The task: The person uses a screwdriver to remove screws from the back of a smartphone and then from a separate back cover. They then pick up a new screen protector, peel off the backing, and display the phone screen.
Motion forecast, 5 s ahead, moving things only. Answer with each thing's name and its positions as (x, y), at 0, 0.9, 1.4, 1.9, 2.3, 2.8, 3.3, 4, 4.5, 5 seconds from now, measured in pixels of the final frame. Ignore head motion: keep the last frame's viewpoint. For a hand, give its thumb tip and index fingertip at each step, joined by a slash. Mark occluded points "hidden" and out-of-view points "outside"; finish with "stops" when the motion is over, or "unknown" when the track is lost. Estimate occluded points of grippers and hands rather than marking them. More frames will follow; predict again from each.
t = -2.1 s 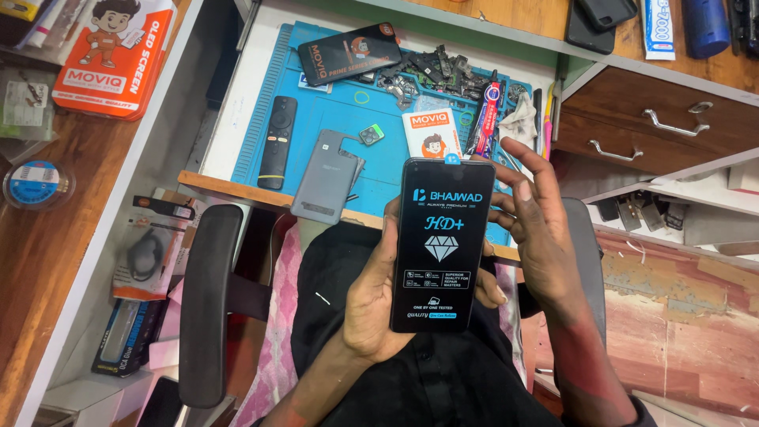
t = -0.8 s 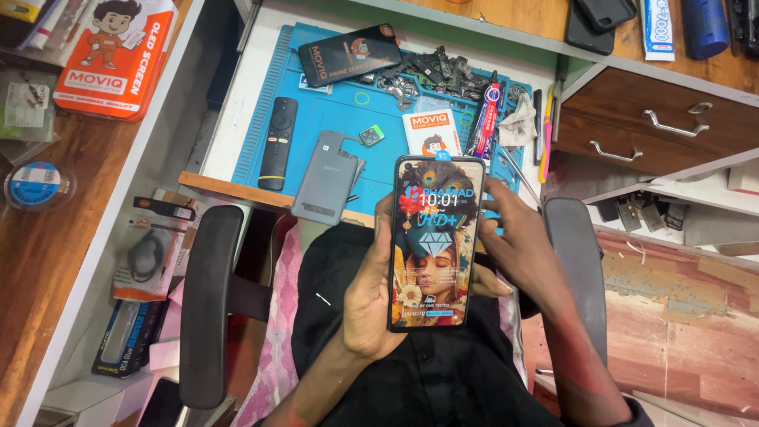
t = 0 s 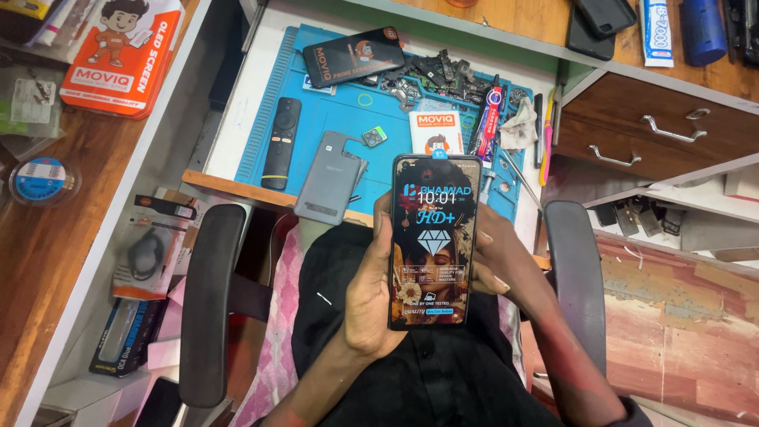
smartphone with printed screen film: (434, 242) (423, 237) (428, 238) (438, 219) (455, 216) (459, 225) (460, 226) (456, 204) (447, 198) (424, 192)
left hand: (379, 218)/(434, 199) (364, 217)/(437, 213) (370, 222)/(431, 217) (385, 198)/(436, 182) (391, 189)/(466, 177) (387, 200)/(476, 181) (391, 199)/(450, 171) (393, 176)/(477, 170) (385, 174)/(470, 165) (364, 170)/(454, 171)
right hand: (455, 241)/(443, 215) (458, 235)/(454, 194) (456, 227)/(454, 210) (459, 244)/(458, 227) (465, 247)/(465, 242) (462, 252)/(460, 243) (455, 249)/(452, 235) (457, 258)/(451, 240) (455, 264)/(455, 242) (457, 245)/(457, 231)

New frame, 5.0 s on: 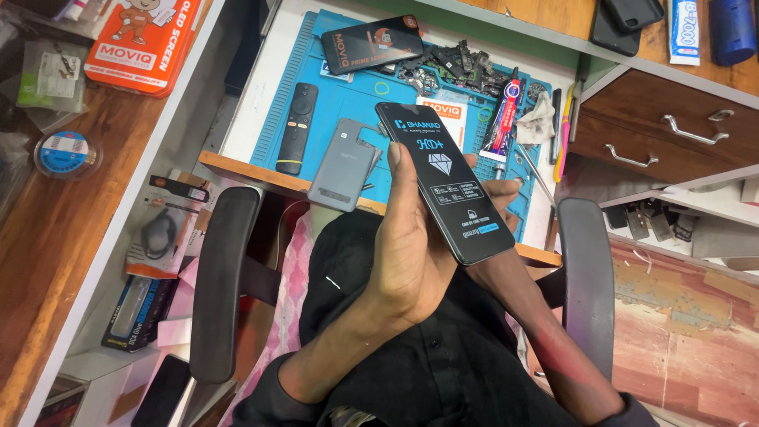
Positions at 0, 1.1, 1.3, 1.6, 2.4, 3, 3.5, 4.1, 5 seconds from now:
smartphone with printed screen film: (444, 177) (403, 153) (395, 159) (395, 162) (389, 161) (397, 163) (397, 166) (396, 170) (446, 172)
left hand: (385, 151)/(475, 158) (368, 165)/(341, 105) (373, 180)/(319, 113) (389, 195)/(318, 125) (397, 180)/(312, 124) (359, 147)/(333, 110) (355, 159)/(352, 117) (354, 170)/(339, 116) (368, 164)/(489, 177)
right hand: (468, 239)/(468, 225) (518, 241)/(532, 222) (492, 271)/(502, 260) (495, 267)/(498, 253) (485, 246)/(502, 240) (536, 273)/(531, 273) (554, 304)/(559, 289) (460, 274)/(496, 253) (556, 336)/(569, 281)

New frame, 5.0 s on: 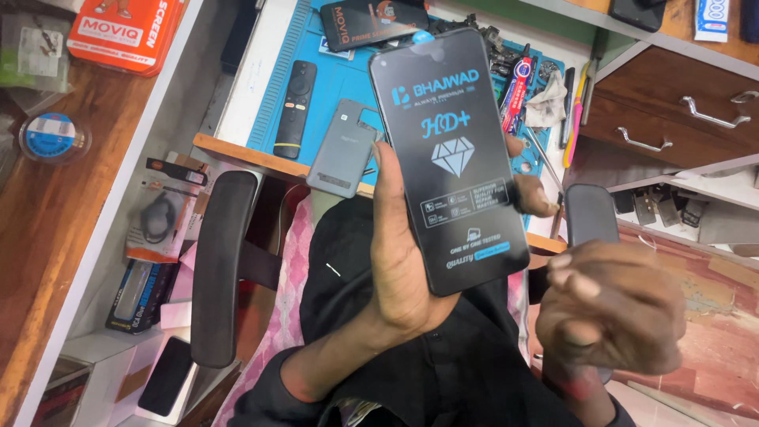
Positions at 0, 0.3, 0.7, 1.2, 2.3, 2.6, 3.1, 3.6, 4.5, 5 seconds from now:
smartphone with printed screen film: (452, 160) (466, 157) (480, 121) (412, 83) (425, 82) (432, 78) (445, 56) (447, 35) (437, 24) (434, 22)
left hand: (368, 152)/(498, 166) (378, 144)/(506, 162) (407, 97)/(517, 127) (380, 58)/(434, 75) (389, 55)/(448, 68) (397, 47)/(461, 74) (402, 29)/(470, 38) (402, 6)/(485, 35) (385, 1)/(472, 16) outside/(465, 2)
right hand: (566, 335)/(580, 277) (610, 241)/(600, 197) (533, 151)/(532, 146) (466, 125)/(474, 129) (459, 136)/(471, 131) (454, 147)/(464, 141) (454, 146)/(466, 132) (460, 138)/(466, 116) (457, 134)/(462, 115) (468, 85)/(461, 71)

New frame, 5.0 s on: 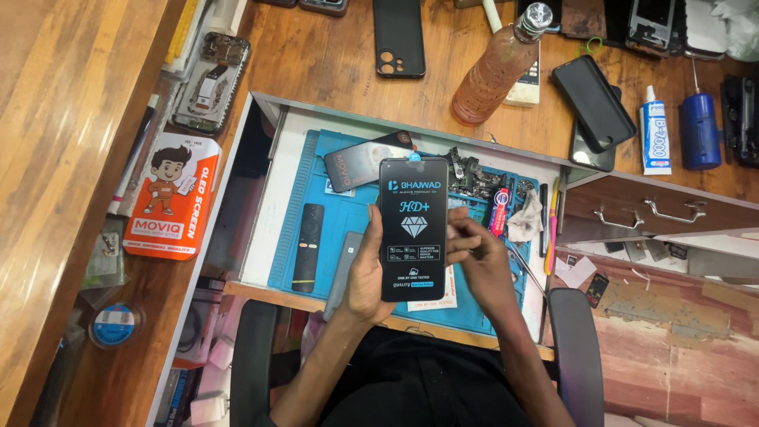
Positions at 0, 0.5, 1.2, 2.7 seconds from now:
smartphone with printed screen film: (414, 229) (423, 239) (424, 245) (424, 238)
left hand: (367, 209)/(439, 204) (373, 217)/(426, 206) (432, 246)/(417, 192) (366, 224)/(414, 186)
right hand: (449, 239)/(442, 222) (472, 231)/(451, 215) (471, 240)/(449, 207) (435, 269)/(445, 202)

